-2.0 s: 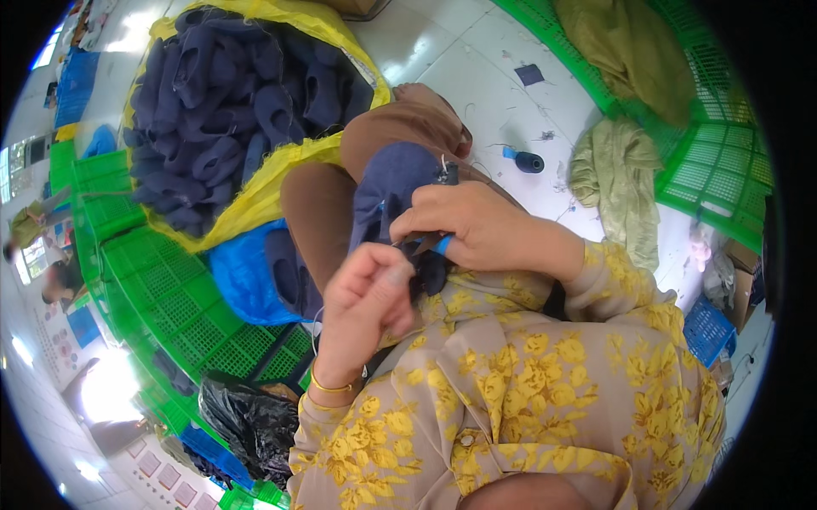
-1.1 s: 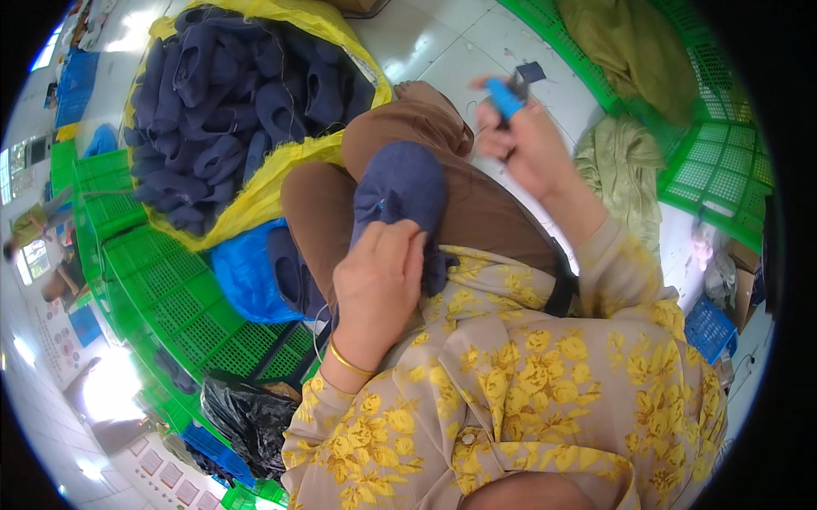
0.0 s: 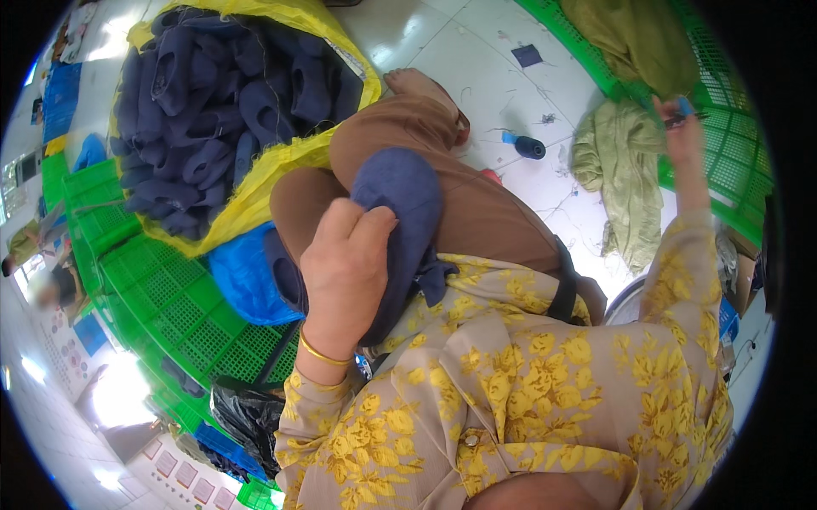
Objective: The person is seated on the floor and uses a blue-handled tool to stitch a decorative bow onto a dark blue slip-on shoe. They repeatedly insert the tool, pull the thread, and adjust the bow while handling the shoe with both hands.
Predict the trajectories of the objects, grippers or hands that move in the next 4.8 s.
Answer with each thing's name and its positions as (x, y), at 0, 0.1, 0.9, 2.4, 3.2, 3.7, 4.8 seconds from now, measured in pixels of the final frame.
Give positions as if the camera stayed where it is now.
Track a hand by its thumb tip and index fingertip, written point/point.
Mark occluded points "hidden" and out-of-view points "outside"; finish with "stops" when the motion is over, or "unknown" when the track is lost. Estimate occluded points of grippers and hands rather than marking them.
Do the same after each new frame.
navy slip-on shoe with bow: (400, 236) (404, 235) (401, 241) (386, 259) (363, 259) (339, 267) (317, 274)
black thread snips: (677, 117) (700, 122) (449, 197) (432, 215) (425, 206) (394, 184) hidden
left hand: (386, 227)/(384, 220) (391, 220)/(392, 213) (388, 223)/(390, 212) (369, 230)/(358, 191) (333, 294)/(325, 287) (382, 340)/(363, 322) (369, 318)/(361, 310)
right hand: (680, 100)/(678, 96) (706, 109)/(703, 106) (444, 220)/(442, 190) (421, 240)/(393, 221) (394, 221)/(408, 204) (370, 200)/(372, 184) outside

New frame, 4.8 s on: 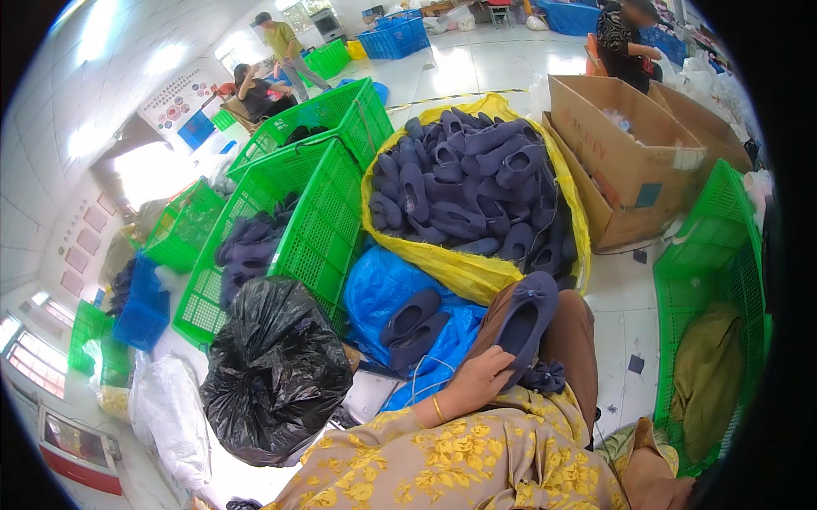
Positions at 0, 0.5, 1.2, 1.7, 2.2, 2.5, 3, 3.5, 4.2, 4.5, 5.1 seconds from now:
navy slip-on shoe with bow: (525, 325) (327, 189) hidden hidden hidden hidden hidden hidden hidden hidden hidden
navy slip-on shoe: (411, 316) (411, 316) (411, 316) (411, 316) (414, 324) (457, 263) (571, 338) (583, 331) (578, 338) stops
navy fabric bow with silver center: hidden hidden hidden hidden hidden (550, 376) (569, 370) (570, 352) (623, 322) (560, 359) (544, 385)
black thread snips: hidden (684, 376) (701, 406) (665, 394) (603, 370) (583, 374) (603, 386) (607, 373) (648, 360) (596, 390) (583, 400)
left hand: (510, 372)/(513, 363) (315, 206)/(295, 195) (448, 350)/(449, 350) (407, 351)/(404, 349) (409, 329)/(400, 335) (452, 300)/(447, 300) (526, 360)/(529, 348) (557, 355)/(560, 336) (515, 328)/(521, 312) (556, 365)/(562, 343) (536, 390)/(545, 380)
right hand: (630, 483)/(641, 452) (699, 383)/(686, 359) (707, 395)/(704, 402) (725, 412)/(733, 403) (588, 373)/(589, 364) (564, 381)/(566, 367) (580, 380)/(584, 374) (582, 368)/(587, 357) (627, 344)/(633, 335) (572, 385)/(578, 367) (571, 403)/(569, 385)

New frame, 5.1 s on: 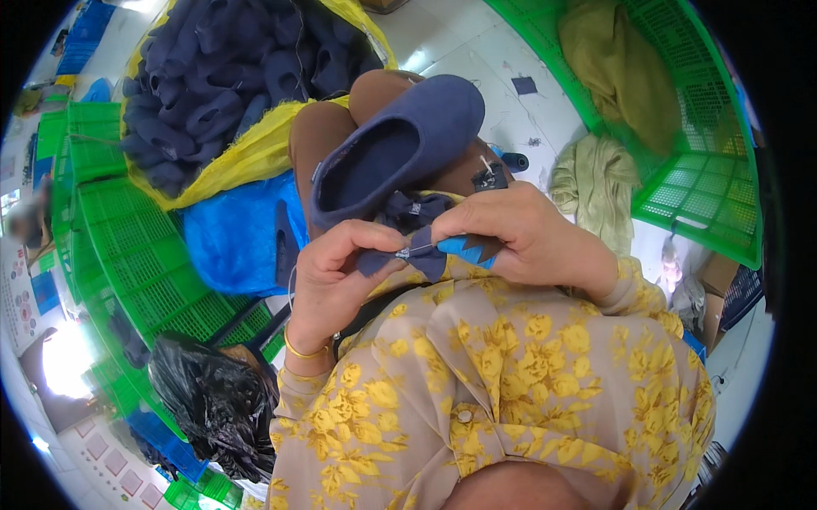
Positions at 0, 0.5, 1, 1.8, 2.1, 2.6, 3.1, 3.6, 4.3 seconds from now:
navy fabric bow with silver center: (403, 255) (411, 273) (419, 282) (428, 276) (430, 274) (418, 252) (415, 239) (449, 238) (456, 225)
black thread snips: (484, 236) (482, 256) (482, 238) (476, 241) (480, 239) (471, 238) (480, 252) (523, 223) hidden
sewing needle with thread: (423, 246) (422, 268) (426, 276) (432, 273) (434, 270) hidden hidden hidden hidden
left hand: (401, 264)/(399, 245) (399, 280)/(403, 268) (405, 283)/(412, 272) (420, 279)/(422, 263) (425, 277)/(426, 261) (422, 251)/(421, 237) (430, 234)/(431, 223) (448, 235)/(450, 229) (442, 222)/(446, 222)
right hand: (467, 247)/(440, 234) (479, 271)/(439, 259) (489, 275)/(456, 275) (469, 266)/(441, 264) (475, 258)/(442, 253) (456, 255)/(434, 240) (454, 254)/(431, 242) (489, 239)/(485, 216) (759, 210)/(761, 207)

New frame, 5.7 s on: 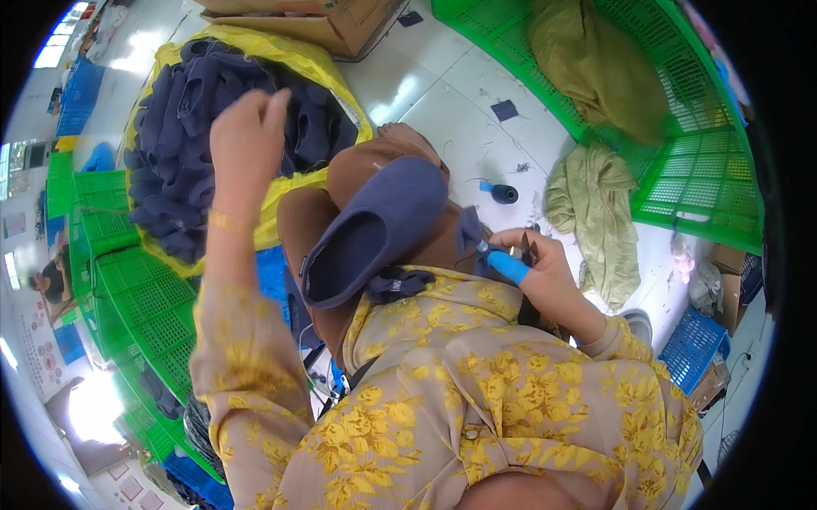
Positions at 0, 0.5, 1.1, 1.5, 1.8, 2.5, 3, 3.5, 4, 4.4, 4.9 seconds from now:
navy slip-on shoe: (375, 228) (350, 234) (334, 250) (336, 247) (343, 240) (358, 234) (363, 236) (361, 239) (362, 241) (359, 241) (353, 249)
navy fabric bow with silver center: (480, 245) (401, 216) (398, 227) (396, 229) (400, 231) (391, 247) (386, 250) (389, 251) (394, 252) (398, 251) (402, 251)
black thread snips: (529, 255) (448, 208) (442, 214) (444, 224) (440, 233) (446, 240) (451, 243) (446, 243) (446, 245) (434, 232) (460, 142)
sewing needle with thread: hidden hidden hidden hidden hidden (400, 248) (401, 248) (400, 249) (404, 250) (408, 224) (414, 173)
left hand: (290, 105)/(275, 117) (390, 249)/(384, 230) (380, 247)/(386, 240) (381, 241)/(384, 244) (392, 227)/(395, 244) (379, 244)/(382, 240) (380, 251)/(386, 235) (381, 252)/(387, 237) (384, 257)/(390, 235) (390, 256)/(398, 243) (401, 252)/(408, 250)
right hand: (490, 259)/(486, 247) (416, 223)/(412, 223) (412, 233)/(410, 235) (414, 239)/(414, 235) (415, 245)/(414, 239) (415, 253)/(417, 242) (433, 267)/(413, 251) (428, 262)/(412, 245) (428, 264)/(418, 240) (410, 243)/(402, 225) (427, 141)/(424, 147)

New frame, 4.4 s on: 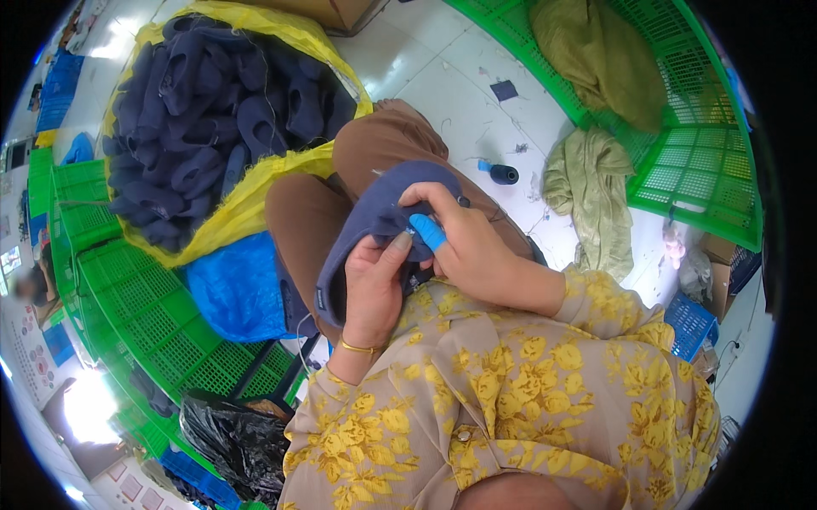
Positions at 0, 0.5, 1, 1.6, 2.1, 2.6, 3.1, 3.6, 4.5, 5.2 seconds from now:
navy slip-on shoe: (379, 226) (376, 230) (385, 232) (385, 240) (386, 237) (387, 235) (378, 236) (376, 236) (374, 239) (364, 246)
navy fabric bow with silver center: (408, 232) (414, 232) (413, 238) (416, 251) (418, 248) (426, 242) (420, 232) (435, 235) (419, 240) (425, 257)
black thread snips: (449, 214) (486, 122) (480, 179) (472, 232) (467, 233) (474, 233) (439, 243) (459, 221) (442, 218) (412, 231)
sewing needle with thread: (421, 205) (435, 152) (433, 199) (429, 244) (425, 244) (430, 239) hidden hidden hidden hidden
left hand: (400, 237)/(408, 224) (412, 233)/(419, 231) (411, 240)/(417, 237) (411, 252)/(425, 231) (412, 249)/(422, 233) (420, 245)/(420, 235) (423, 248)/(416, 244) (415, 239)/(418, 243) (416, 236)/(425, 232) (417, 239)/(422, 227)
right hand: (424, 225)/(415, 205) (451, 119)/(446, 125) unknown

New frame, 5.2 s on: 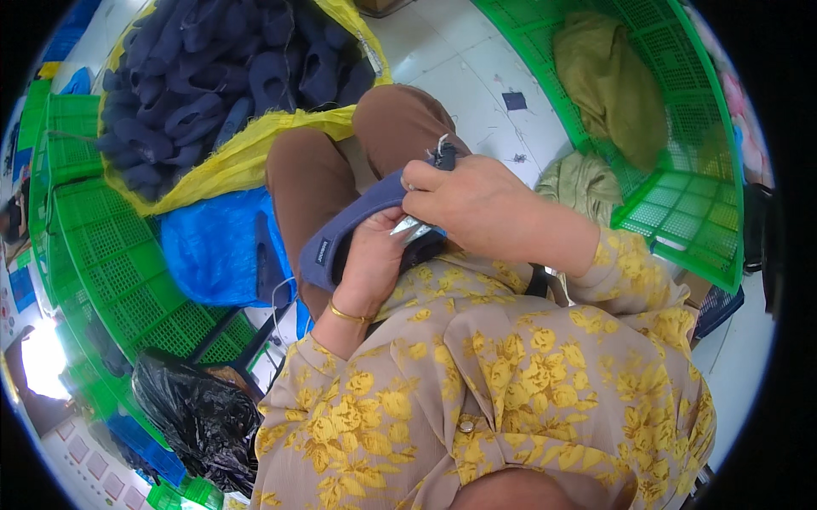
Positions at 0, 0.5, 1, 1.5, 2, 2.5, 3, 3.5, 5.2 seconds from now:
navy slip-on shoe: (366, 214) (370, 214) (371, 216) (310, 165) (322, 190) (347, 194) (347, 194) (365, 190) (365, 188)
navy fabric bow with silver center: (428, 236) (437, 221) (435, 227) (415, 233) (379, 242) (308, 261) (351, 260) (372, 260) (369, 260)
black thread snips: (425, 204) (438, 164) (446, 177) (539, 26) (471, 118) (428, 177) (434, 214) (436, 237) (417, 242)
left hand: (425, 216)/(431, 205) (426, 218)/(431, 210) (430, 218)/(436, 215) (357, 239)/(341, 223) (355, 267)/(345, 253) (354, 340)/(317, 283) (346, 281)/(324, 233) (360, 274)/(360, 259) (353, 279)/(358, 264)
right hand: (440, 217)/(425, 208) (425, 188)/(404, 174) (420, 189)/(407, 181) (533, 37)/(498, 39) unknown

